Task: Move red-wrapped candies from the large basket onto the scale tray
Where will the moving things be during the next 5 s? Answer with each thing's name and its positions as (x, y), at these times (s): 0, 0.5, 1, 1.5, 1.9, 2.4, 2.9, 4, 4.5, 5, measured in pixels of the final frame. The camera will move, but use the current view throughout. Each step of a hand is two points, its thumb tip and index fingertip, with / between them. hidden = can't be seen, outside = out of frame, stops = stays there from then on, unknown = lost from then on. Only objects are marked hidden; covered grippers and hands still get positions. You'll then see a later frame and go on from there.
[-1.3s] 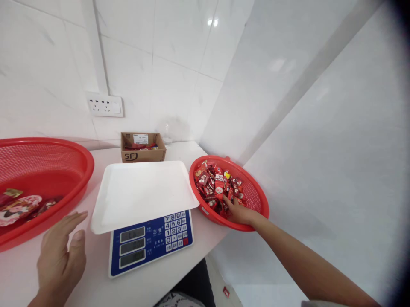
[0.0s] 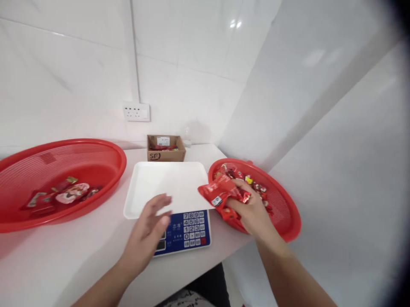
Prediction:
flat crimson packet with gold emblem: (240, 195) (197, 195) (196, 188) (189, 187) (183, 187) (184, 195) (174, 206) (169, 187) stops
large bright red snack packet: (217, 192) (169, 196) (145, 187) (134, 183) (138, 185) (149, 209) (145, 223) (160, 205) (171, 211) (181, 219)
left hand: (165, 213)/(165, 199) (160, 182)/(172, 183) (134, 177)/(146, 170) (120, 173)/(133, 165) (128, 174)/(140, 168) (143, 200)/(152, 195) (137, 216)/(154, 203) (164, 206)/(167, 192) (158, 198)/(169, 201) (165, 203)/(180, 213)
right hand: (223, 198)/(222, 183) (181, 202)/(191, 174) (197, 183)/(192, 171) (181, 189)/(179, 182) (181, 189)/(178, 186) (181, 201)/(178, 209) (192, 207)/(169, 197) (166, 215)/(167, 207) (160, 248)/(175, 184) (160, 249)/(166, 197)

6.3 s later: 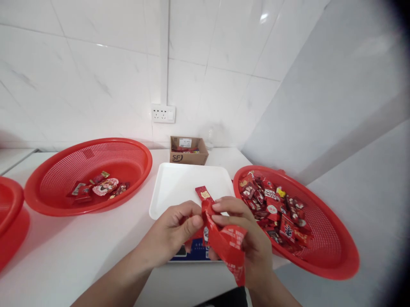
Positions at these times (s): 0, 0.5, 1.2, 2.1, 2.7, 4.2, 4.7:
large bright red snack packet: (224, 240) (210, 223) (215, 219) (214, 221) (217, 198) (213, 197) (213, 197)
small orange-red candy with gold lettering: hidden hidden (190, 223) (187, 224) (166, 195) (216, 233) (219, 236)
small orange-red candy with gold lettering: hidden hidden hidden hidden (165, 198) (186, 220) (185, 219)
left hand: (205, 213)/(206, 229) (200, 214)/(202, 225) (210, 231)/(211, 204) (203, 232)/(208, 201) (169, 183)/(171, 173) (210, 224)/(204, 203) (209, 226)/(204, 203)
right hand: (210, 245)/(214, 216) (219, 231)/(213, 203) (206, 229)/(212, 204) (209, 234)/(213, 206) (218, 201)/(217, 187) (205, 253)/(203, 214) (209, 252)/(204, 219)

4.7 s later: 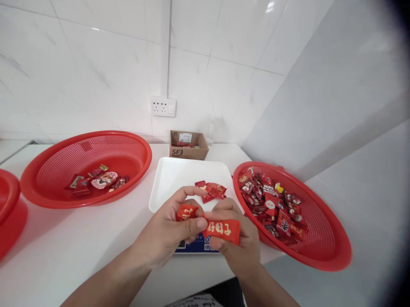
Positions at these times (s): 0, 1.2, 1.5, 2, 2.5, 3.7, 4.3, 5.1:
small orange-red candy with gold lettering: (221, 229) (226, 233) (219, 224) (213, 226) (210, 227) (205, 203) stops
small orange-red candy with gold lettering: (186, 212) (186, 218) (178, 224) (182, 222) (181, 231) hidden (216, 229) (220, 229)
left hand: (210, 219)/(205, 197) (210, 224)/(206, 199) (201, 224)/(199, 199) (211, 229)/(205, 215) (203, 237)/(203, 217) (202, 202)/(203, 190) (213, 226)/(208, 197) (214, 228)/(208, 197)
right hand: (211, 245)/(206, 213) (217, 249)/(208, 224) (225, 235)/(218, 212) (220, 238)/(218, 218) (211, 233)/(222, 214) (204, 206)/(205, 217) (203, 244)/(201, 221) (211, 247)/(205, 219)

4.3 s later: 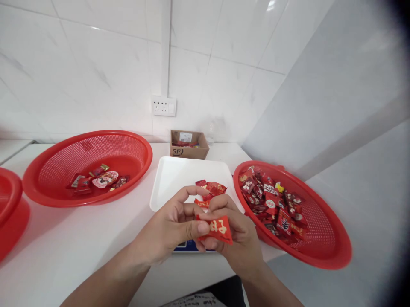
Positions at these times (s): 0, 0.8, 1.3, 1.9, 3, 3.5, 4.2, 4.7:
small orange-red candy with gold lettering: (217, 228) (221, 227) (223, 233) (227, 239) (204, 209) (191, 200) (186, 179) (186, 179)
left hand: (214, 224)/(209, 196) (215, 227)/(209, 196) (213, 231)/(211, 198) (214, 238)/(212, 198) (205, 208)/(205, 199) (199, 201)/(195, 196) (194, 196)/(194, 184) (193, 195)/(194, 183)
right hand: (204, 243)/(202, 220) (212, 245)/(205, 218) (223, 246)/(212, 226) (209, 250)/(207, 228) (212, 215)/(210, 213) (223, 215)/(218, 212) (259, 222)/(259, 217) (280, 216)/(275, 209)

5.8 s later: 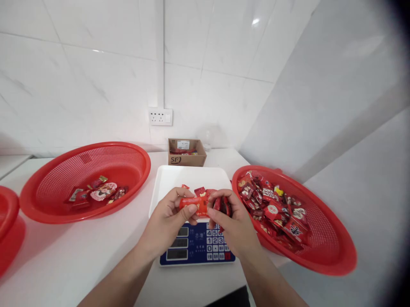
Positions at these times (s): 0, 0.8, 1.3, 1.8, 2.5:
maroon packet with white lettering: (218, 206) (216, 205) (198, 203) (201, 208) (191, 194)
red and black wrapped candy: (227, 207) (231, 222) (223, 217) (221, 224) (208, 205)
left hand: (199, 203)/(195, 200) (192, 200)/(198, 201) (201, 206)/(203, 202) (204, 207)/(199, 215) (201, 208)/(199, 212)
right hand: (206, 209)/(212, 199) (223, 202)/(215, 190) (207, 211)/(203, 198) (203, 218)/(201, 206) (203, 215)/(200, 194)

